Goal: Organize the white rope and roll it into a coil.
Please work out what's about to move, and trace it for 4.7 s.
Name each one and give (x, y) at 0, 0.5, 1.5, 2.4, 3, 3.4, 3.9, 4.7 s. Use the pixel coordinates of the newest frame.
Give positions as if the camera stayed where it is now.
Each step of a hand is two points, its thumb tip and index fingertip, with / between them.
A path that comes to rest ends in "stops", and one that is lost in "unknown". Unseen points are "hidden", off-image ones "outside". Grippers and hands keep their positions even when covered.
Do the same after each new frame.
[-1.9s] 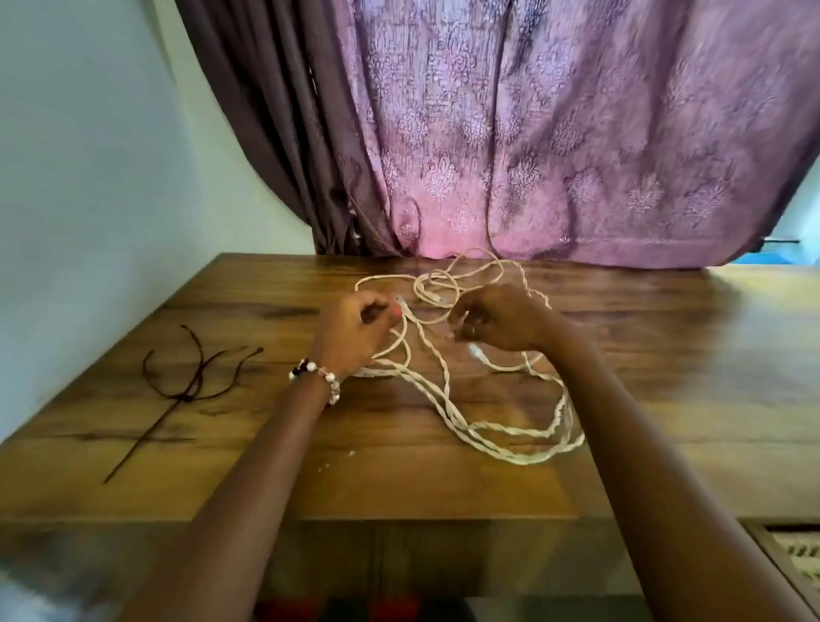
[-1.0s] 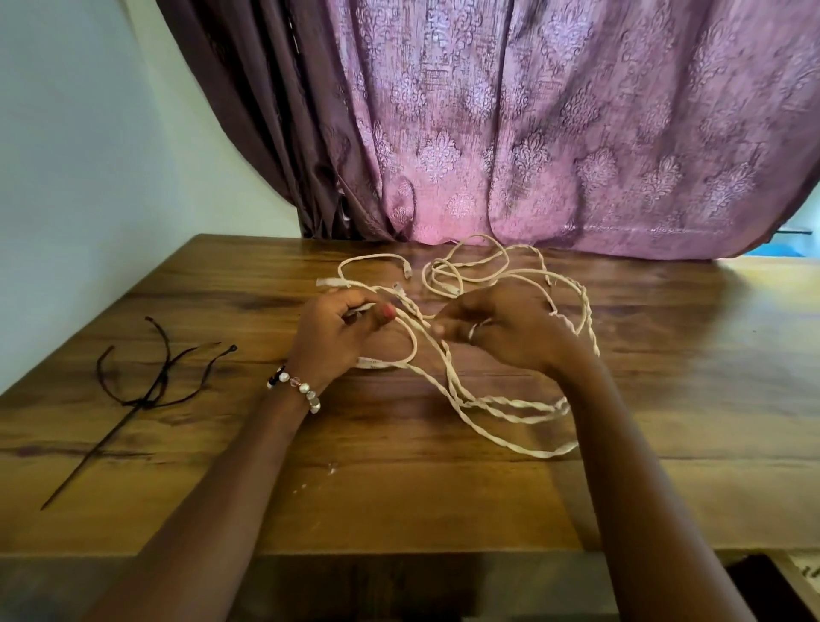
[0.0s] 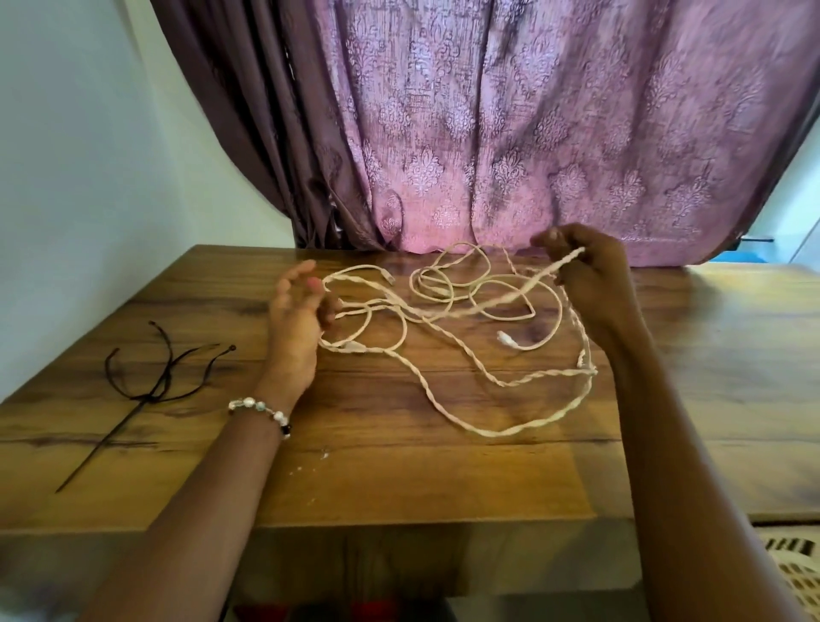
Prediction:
white twisted rope: (429, 314) (436, 312) (399, 254) (363, 193) (379, 196) (362, 158) (372, 224) (422, 305)
white twisted rope: (487, 289) (487, 289) (487, 289) (487, 301) (478, 297) (489, 309) (538, 295) (574, 305)
left hand: (319, 279)/(318, 266) (467, 271)/(467, 271) (464, 288)/(476, 284) (324, 119)/(332, 112) (364, 154)/(369, 148) (329, 101)/(337, 96) (314, 156)/(322, 160) (356, 344)/(342, 335)
right hand: (549, 249)/(534, 249) (478, 230)/(439, 184) (435, 233)/(448, 241) (598, 306)/(607, 307) (456, 405)/(439, 395) (403, 369)/(403, 358) (549, 326)/(558, 321) (506, 309)/(487, 315)

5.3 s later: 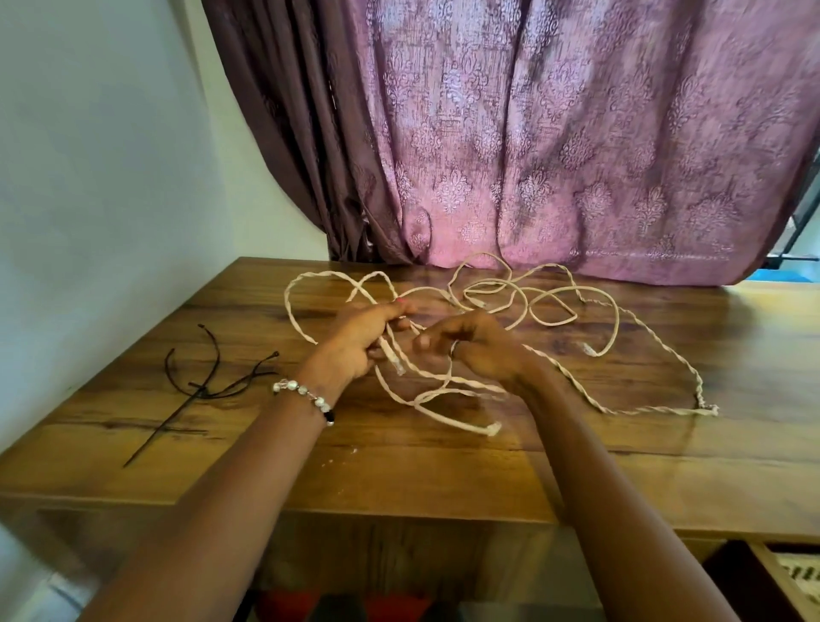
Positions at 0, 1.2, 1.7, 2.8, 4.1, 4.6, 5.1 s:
white twisted rope: (397, 353) (431, 357) (452, 355) (438, 316) (457, 318) (421, 319) (408, 314)
left hand: (408, 304)/(415, 315) (413, 318)/(406, 334) (370, 295)/(380, 287) (395, 300)/(412, 308) (354, 277)/(372, 288) (393, 289)/(415, 330) (371, 275)/(382, 306)
right hand: (439, 349)/(420, 346) (487, 260)/(487, 258) (464, 305)/(459, 292) (418, 312)/(423, 303) (399, 334)/(393, 339) (453, 308)/(450, 298) (444, 306)/(463, 313)

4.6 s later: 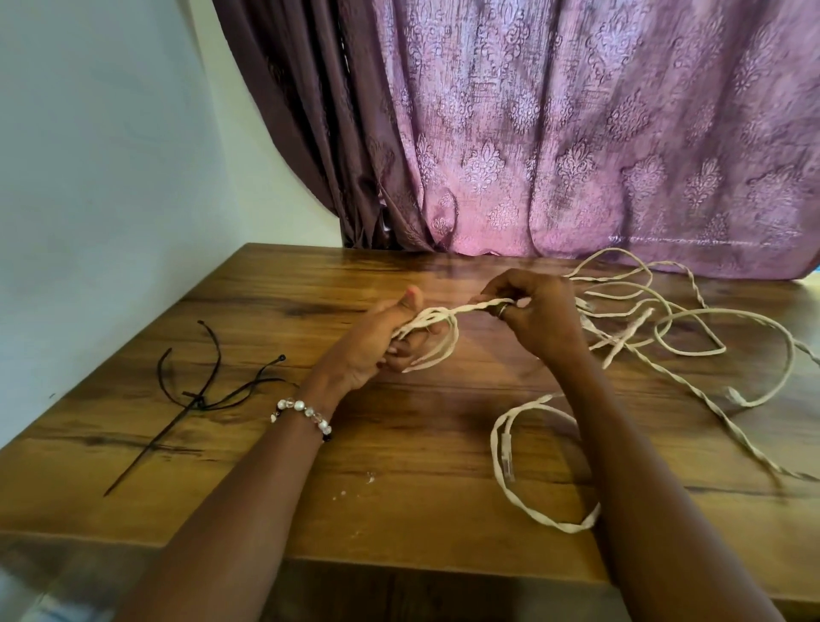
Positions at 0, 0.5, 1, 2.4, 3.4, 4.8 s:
white twisted rope: (448, 321) (433, 314) (399, 345) (417, 310) (391, 329) (400, 294)
left hand: (417, 286)/(443, 335) (391, 268)/(404, 305) (337, 257)/(363, 267) (377, 267)/(392, 296) (299, 261)/(327, 291) (417, 290)/(421, 293)
right hand: (485, 307)/(482, 295) (475, 303)/(496, 312) (413, 357)/(400, 342) (483, 287)/(476, 298) (536, 262)/(528, 249) (422, 333)/(410, 322)

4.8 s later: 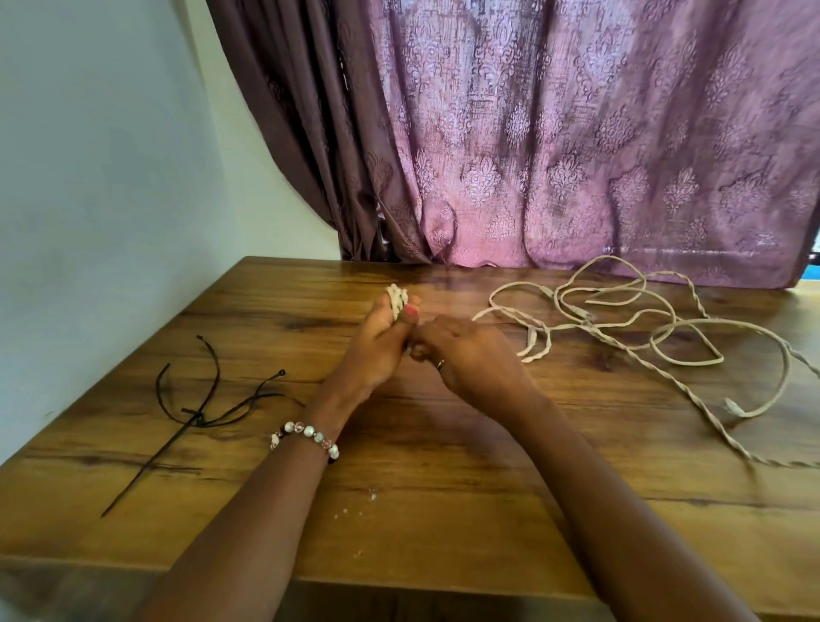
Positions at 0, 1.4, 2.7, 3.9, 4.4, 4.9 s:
white twisted rope: (400, 308) (436, 352) (374, 320) (375, 333) (437, 355) (433, 340)
left hand: (416, 304)/(421, 306) (427, 302)/(429, 348) (329, 279)/(337, 314) (330, 267)/(354, 289) (438, 314)/(439, 350) (401, 288)/(409, 331)
right hand: (423, 346)/(410, 336) (439, 332)/(436, 349) (495, 351)/(477, 293) (432, 355)/(416, 342) (437, 354)/(454, 327) (446, 325)/(455, 299)

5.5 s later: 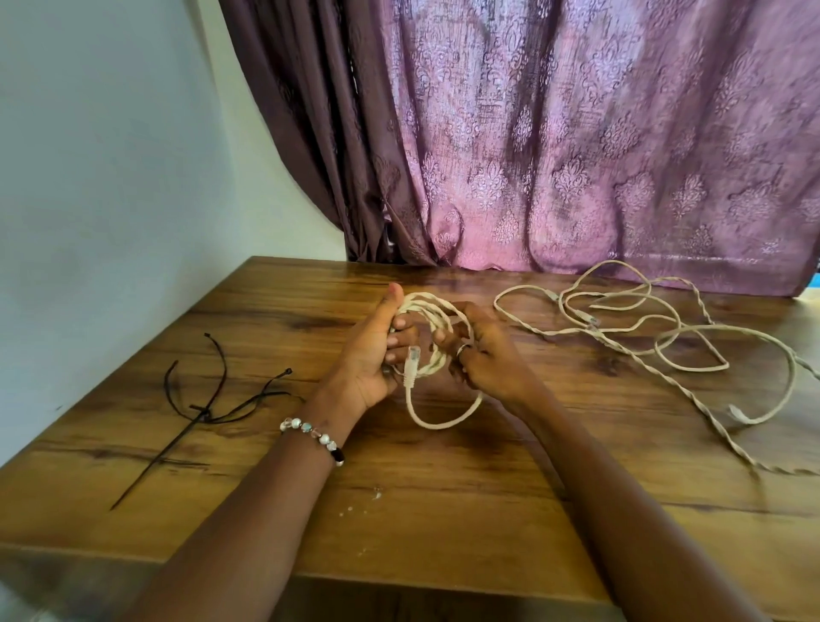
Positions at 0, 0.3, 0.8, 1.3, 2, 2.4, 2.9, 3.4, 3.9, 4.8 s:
white twisted rope: (429, 340) (368, 314) (356, 307) (362, 308) (435, 343) (433, 351) (434, 340) (435, 342) (444, 347) (429, 368)
left hand: (397, 284)/(399, 327) (329, 281)/(335, 309) (295, 275)/(326, 298) (306, 273)/(333, 293) (427, 301)/(445, 338) (432, 301)/(450, 340) (423, 300)/(415, 327) (425, 310)/(435, 323) (434, 316)/(424, 317) (435, 314)/(418, 306)
right hand: (439, 332)/(441, 324) (460, 346)/(457, 340) (452, 367)/(433, 363) (434, 353)/(430, 348) (425, 359)/(425, 360) (413, 357)/(436, 355) (454, 304)/(460, 291) (452, 326)/(442, 324) (464, 313)/(451, 332) (436, 323)/(425, 307)

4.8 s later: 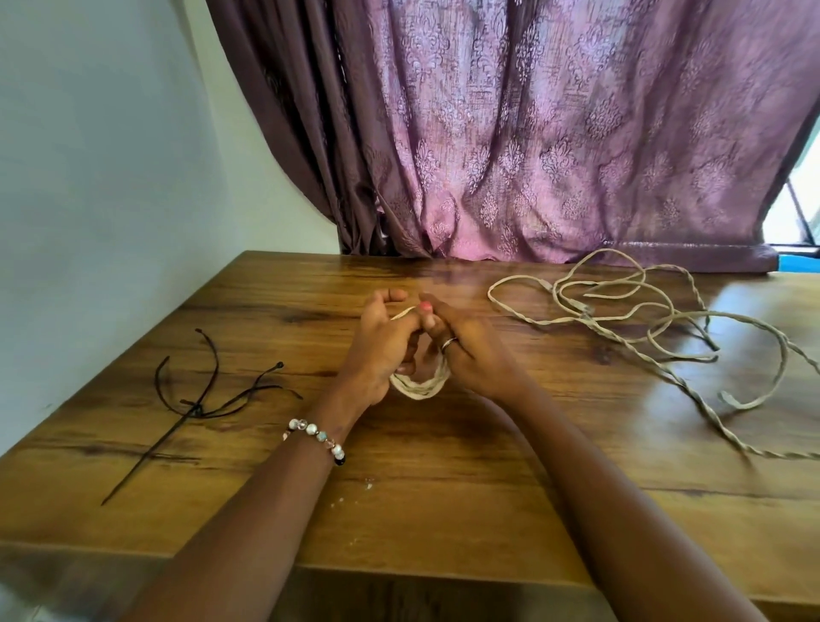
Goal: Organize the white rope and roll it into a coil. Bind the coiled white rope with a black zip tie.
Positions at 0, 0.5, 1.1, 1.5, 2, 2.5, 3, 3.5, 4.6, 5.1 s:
white twisted rope: (420, 359) (412, 360) (411, 366) (392, 368) (373, 365) (372, 369) (380, 366) (434, 357) (456, 342) (444, 329)
black zip tie: (243, 394) (243, 394) (243, 394) (243, 394) (251, 387) (259, 376) (258, 305) (389, 287) (412, 306) hidden
left hand: (426, 305)/(409, 297) (391, 290)/(387, 295) (377, 299)/(377, 287) (359, 307)/(361, 311) (249, 379)/(251, 369) (253, 371)/(252, 379) (249, 296)/(253, 299) (385, 280)/(391, 290) (410, 310)/(407, 312) (437, 333)/(427, 341)
right hand: (427, 314)/(416, 298) (422, 334)/(404, 323) (410, 321)/(399, 335) (394, 317)/(391, 346) (382, 315)/(388, 343) (382, 317)/(388, 349) (392, 316)/(389, 343) (434, 307)/(429, 330) (452, 294)/(445, 300) (447, 290)/(441, 292)

